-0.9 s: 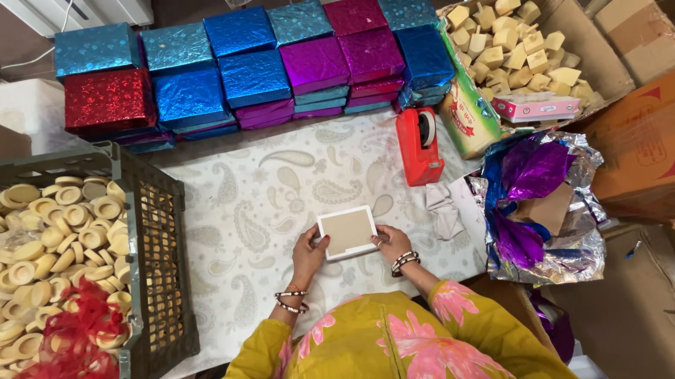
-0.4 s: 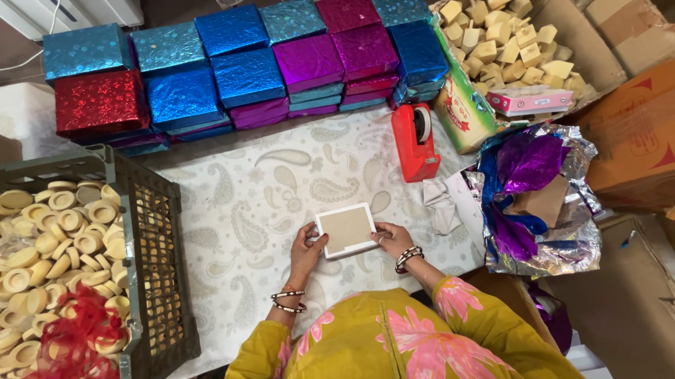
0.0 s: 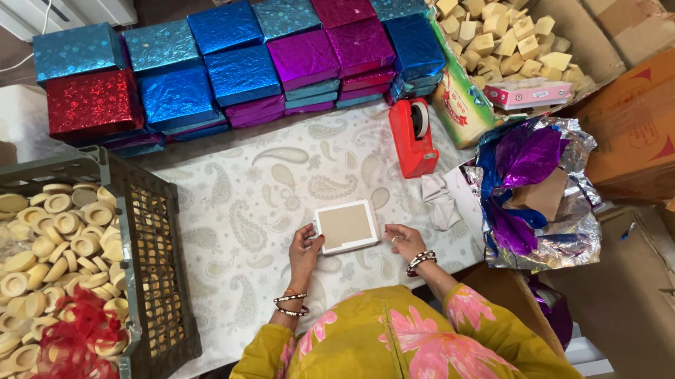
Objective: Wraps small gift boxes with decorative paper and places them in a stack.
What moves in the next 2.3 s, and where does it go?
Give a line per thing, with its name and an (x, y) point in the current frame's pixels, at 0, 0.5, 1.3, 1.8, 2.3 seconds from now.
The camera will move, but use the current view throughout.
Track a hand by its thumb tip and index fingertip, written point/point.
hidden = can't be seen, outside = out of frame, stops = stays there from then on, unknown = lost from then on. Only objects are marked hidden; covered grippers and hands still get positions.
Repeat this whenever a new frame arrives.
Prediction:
purple foil wrapping sheet: (514, 231) (514, 231) (498, 223) (489, 237) (513, 212)
left hand: (323, 238)/(313, 225) (352, 249)/(345, 224) (395, 238)/(393, 218) (528, 250)/(535, 226) (535, 234)/(532, 209)
right hand: (388, 235)/(386, 227) (396, 233)/(395, 223) (518, 216)/(547, 199) (507, 231)/(506, 223) (501, 240)/(503, 229)

